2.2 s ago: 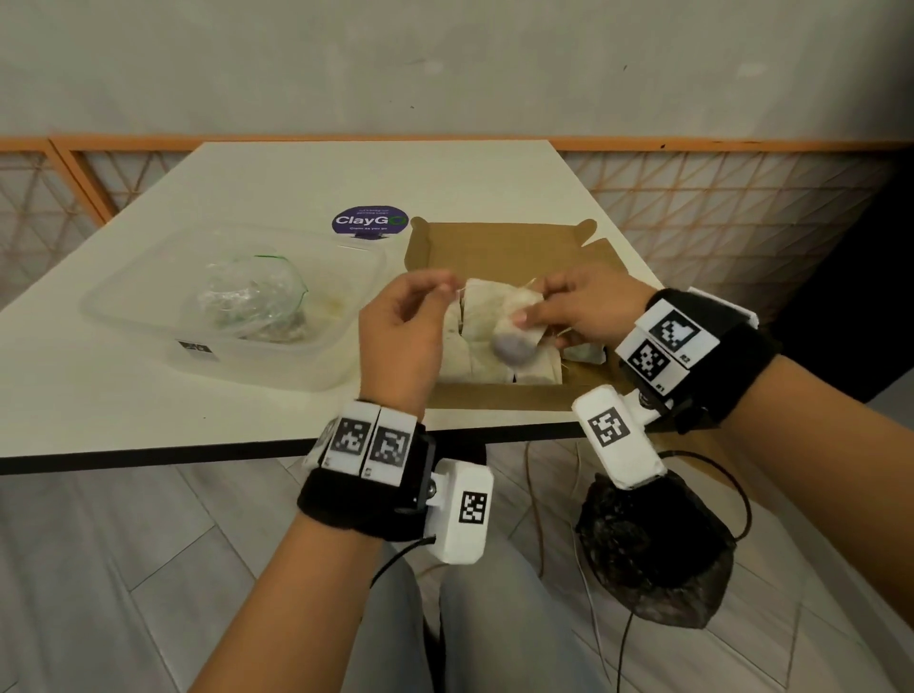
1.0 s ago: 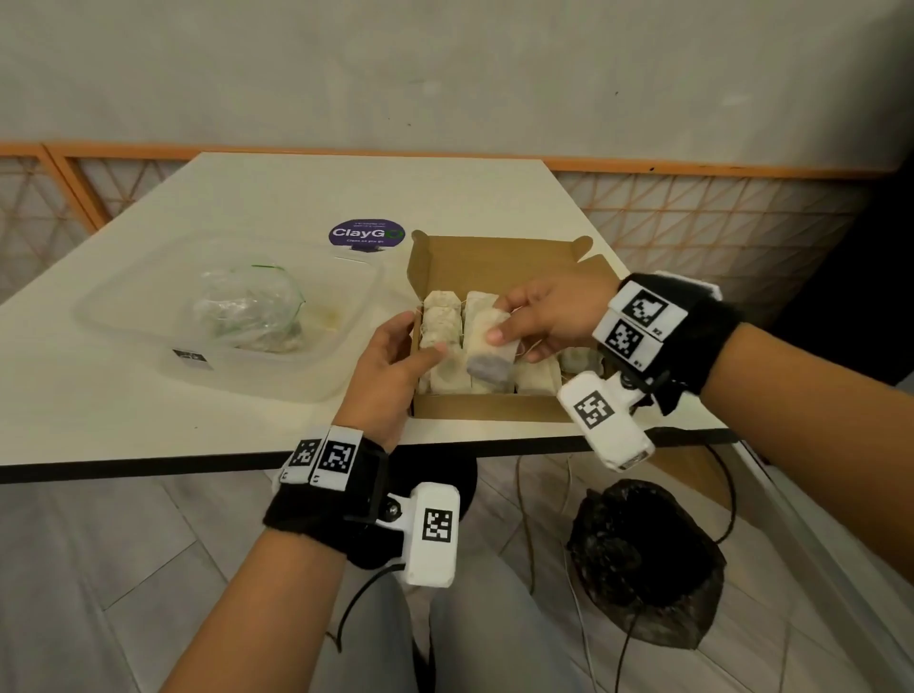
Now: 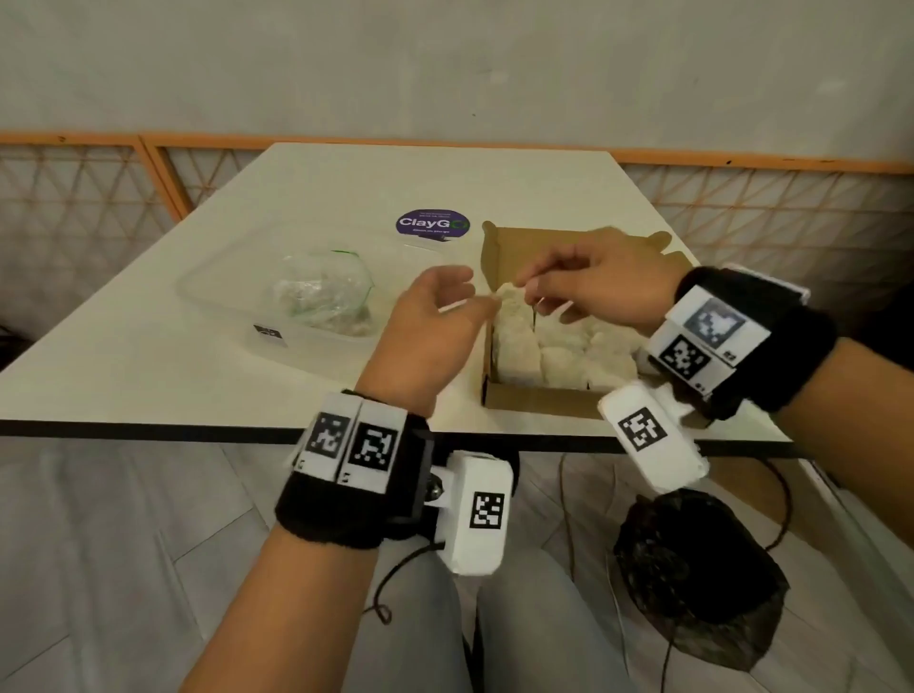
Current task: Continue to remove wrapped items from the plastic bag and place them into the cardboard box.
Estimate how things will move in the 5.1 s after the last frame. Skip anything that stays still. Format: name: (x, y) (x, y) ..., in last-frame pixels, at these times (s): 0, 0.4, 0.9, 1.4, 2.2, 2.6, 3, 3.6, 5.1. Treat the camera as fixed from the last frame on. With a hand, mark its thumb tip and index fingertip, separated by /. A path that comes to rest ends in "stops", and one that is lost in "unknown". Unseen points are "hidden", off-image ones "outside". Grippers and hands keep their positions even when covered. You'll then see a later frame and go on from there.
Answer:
clear plastic bag: (323, 290) (323, 290) (342, 309) (347, 265) (340, 263) (358, 246) (363, 238) (359, 243) (358, 304)
bunch of tea bags: (323, 303) (330, 294) (339, 284) (348, 273) (363, 252) (380, 217) (417, 188) (417, 224) (513, 481)
left hand: (489, 296)/(476, 271) (304, 228)/(285, 234) (311, 290)/(289, 289) (332, 219)/(348, 233) (331, 225)/(368, 244) (342, 257)/(370, 230) (354, 225)/(368, 235) (353, 268)/(375, 251) (524, 416)/(553, 405)
right hand: (530, 283)/(516, 283) (407, 287)/(389, 283) (331, 303)/(325, 289) (341, 246)/(360, 229) (362, 287)/(322, 225) (359, 232)/(347, 200) (387, 209)/(384, 166) (385, 270)/(388, 215) (509, 511)/(502, 427)

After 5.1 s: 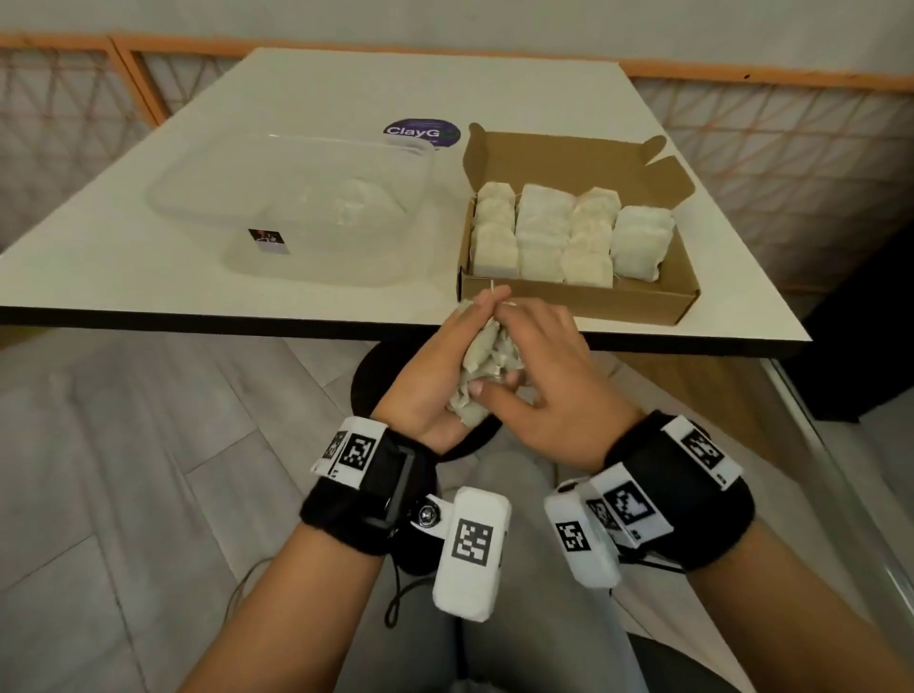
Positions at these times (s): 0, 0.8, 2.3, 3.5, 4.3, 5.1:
bunch of tea bags: (484, 366) (424, 258) (512, 200) (499, 187) (512, 195) (513, 200)
pale tea bag: hidden hidden (595, 171) (648, 245) (647, 227) (647, 227)
left hand: (491, 293)/(523, 288) (416, 196)/(441, 205) (522, 153)/(534, 162) (506, 140)/(509, 141) (519, 150)/(519, 148) (534, 134)/(549, 167)
right hand: (473, 380)/(474, 311) (545, 261)/(544, 241) (601, 166)/(606, 163) (637, 246)/(644, 223) (624, 169)/(637, 170) (553, 170)/(549, 132)

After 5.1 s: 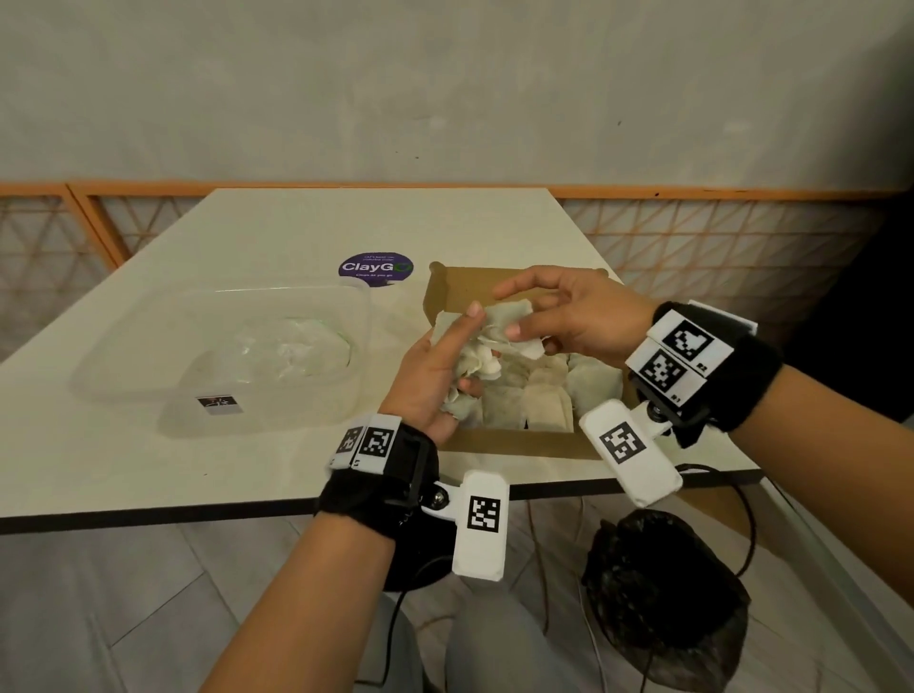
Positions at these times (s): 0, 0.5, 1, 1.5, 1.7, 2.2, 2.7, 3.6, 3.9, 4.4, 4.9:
bunch of tea bags: (467, 357) (469, 361) (467, 362) (468, 365) (472, 363) (460, 358) (470, 350) (488, 346) (480, 340) (483, 339) (470, 333)
pale tea bag: (513, 326) (534, 345) (618, 384) (605, 403) stops
left hand: (480, 303)/(498, 321) (487, 319)/(494, 322) (476, 311)/(492, 333) (476, 311)/(492, 333) (468, 308)/(491, 332) (446, 315)/(487, 340) (448, 320)/(493, 328) (500, 329)/(503, 321) (474, 308)/(487, 315) (488, 304)/(496, 313) (499, 329)/(501, 314)
right hand: (502, 334)/(494, 299) (498, 362)/(502, 337) (614, 369)/(604, 359) (595, 388)/(577, 372) (600, 351)/(592, 340) (451, 416)/(470, 350) (461, 395)/(467, 385) (509, 341)/(513, 326) (534, 312)/(542, 307) (507, 338)/(511, 287) (520, 317)/(519, 312)

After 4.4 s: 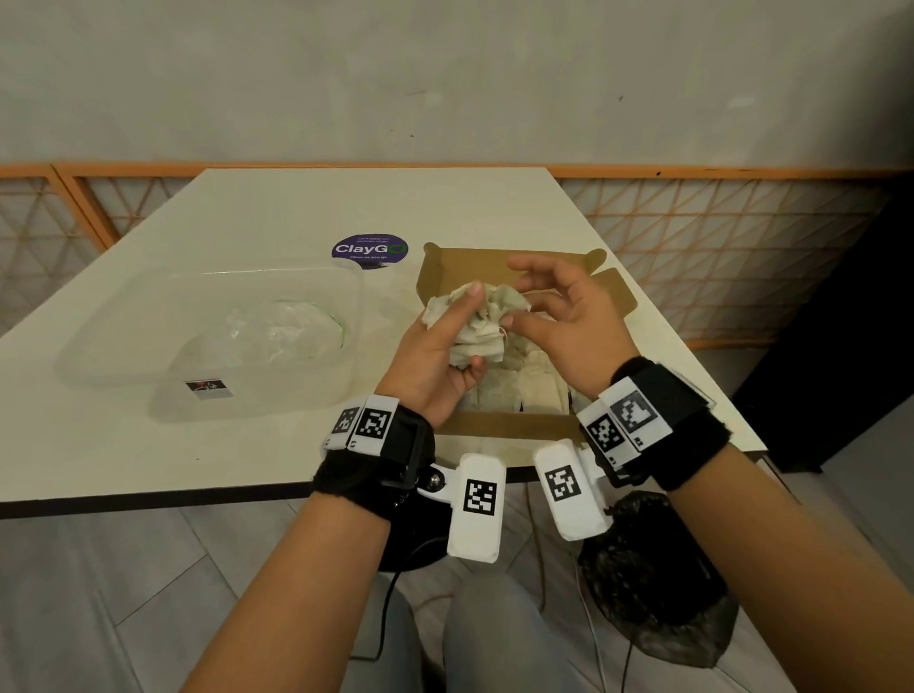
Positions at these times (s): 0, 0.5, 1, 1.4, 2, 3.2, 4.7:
bunch of tea bags: (477, 320) (464, 315) (463, 314) (452, 312) (450, 310) (454, 313) (451, 328)
pale tea bag: hidden (501, 299) (528, 292) (545, 304) (515, 358) (498, 383) (498, 386)
left hand: (481, 284)/(490, 294) (493, 310)/(495, 294) (496, 313)/(490, 297) (479, 299)/(477, 295) (473, 296)/(472, 296) (481, 305)/(478, 295) (447, 287)/(459, 301)
right hand: (501, 319)/(505, 266) (514, 298)/(513, 293) (527, 287)/(533, 288) (551, 289)/(556, 293) (514, 349)/(515, 342) (504, 301)/(511, 332) (486, 381)/(487, 365)

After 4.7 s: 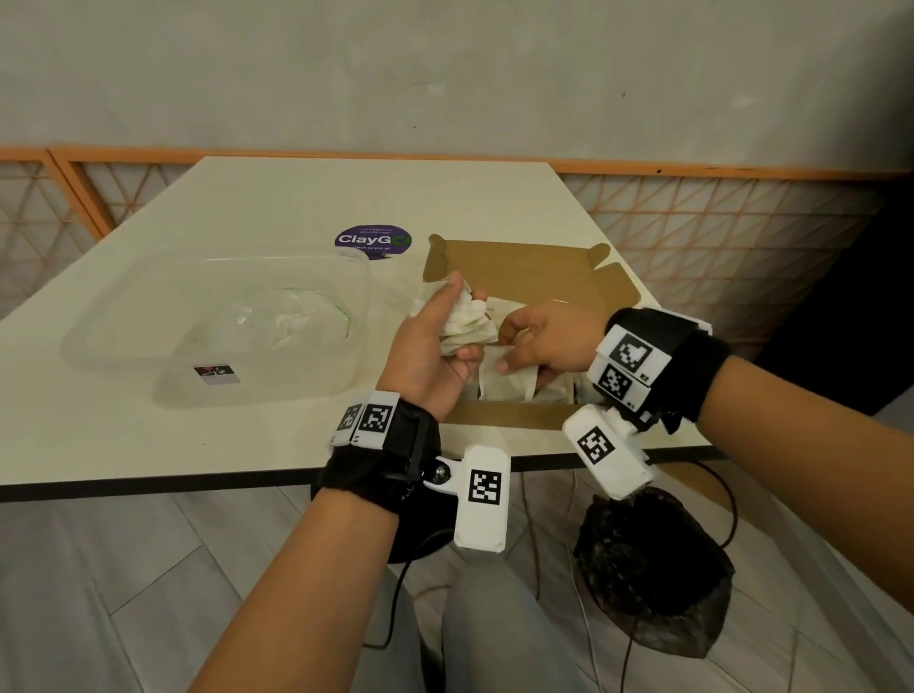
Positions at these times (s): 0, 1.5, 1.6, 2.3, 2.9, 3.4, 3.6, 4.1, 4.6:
bunch of tea bags: (460, 317) (475, 319) (473, 319) (474, 336) (452, 320) (453, 322) (456, 323) (458, 323) (464, 320)
pale tea bag: hidden (472, 308) (470, 309) (483, 292) (504, 377) (617, 376) (603, 385) stops
left hand: (456, 276)/(468, 290) (452, 271)/(500, 281) (452, 273)/(502, 281) (451, 275)/(496, 292) (421, 274)/(449, 294) (427, 275)/(452, 292) (431, 274)/(456, 294) stops
right hand: (492, 371)/(494, 354) (472, 298)/(476, 286) (481, 288)/(487, 283) (477, 301)/(482, 297) (505, 388)/(506, 382) (617, 377)/(616, 371) (601, 388)/(595, 375) (592, 370)/(582, 387) (475, 354)/(485, 315)

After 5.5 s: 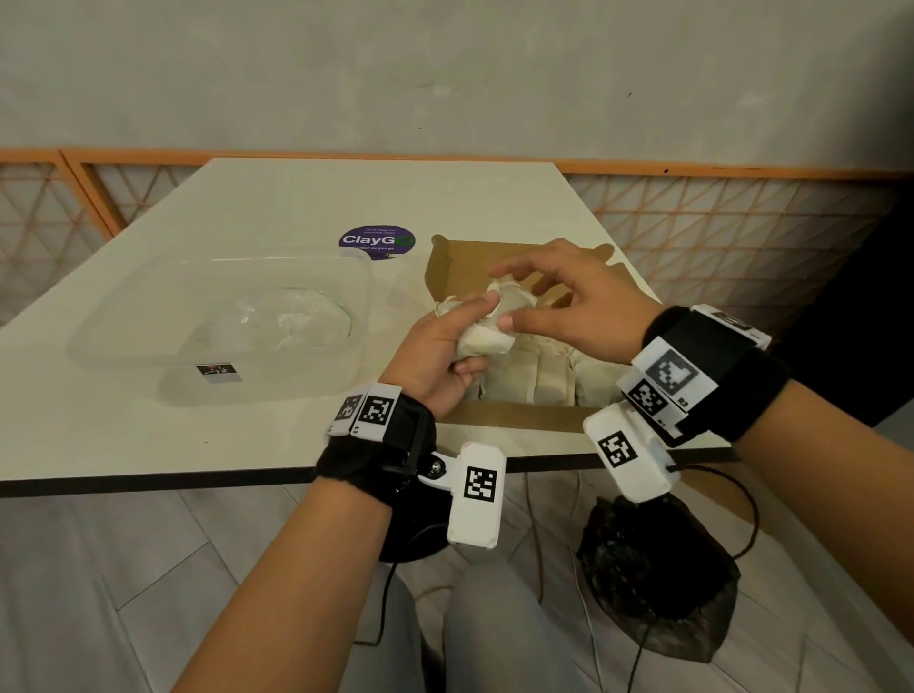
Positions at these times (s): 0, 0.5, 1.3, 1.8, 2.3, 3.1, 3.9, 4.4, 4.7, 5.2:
bunch of tea bags: (477, 329) (478, 333) (470, 326) (473, 328) (470, 326) (474, 331) (471, 334) (465, 335) (454, 334) (447, 331)
pale tea bag: (511, 299) (517, 299) (611, 381) (610, 391) (598, 381) (598, 381) (598, 381) (598, 381) hidden hidden
pale tea bag: hidden hidden hidden hidden (485, 321) (515, 282) (522, 327) (517, 342) (506, 371) (505, 375)
left hand: (492, 299)/(485, 304) (508, 321)/(495, 312) (493, 307)/(495, 292) (486, 298)/(488, 295) (454, 284)/(484, 299) (481, 263)/(502, 288) (492, 304)/(492, 309) (490, 291)/(485, 302) (461, 284)/(462, 288) (451, 282)/(455, 287)
right hand: (496, 318)/(485, 279) (528, 266)/(533, 276) (617, 367)/(607, 364) (619, 354)/(595, 371) (500, 331)/(511, 314) (512, 264)/(527, 268) (509, 306)/(512, 305) (514, 337)/(513, 333) (502, 370)/(505, 362) (503, 389)/(495, 360)

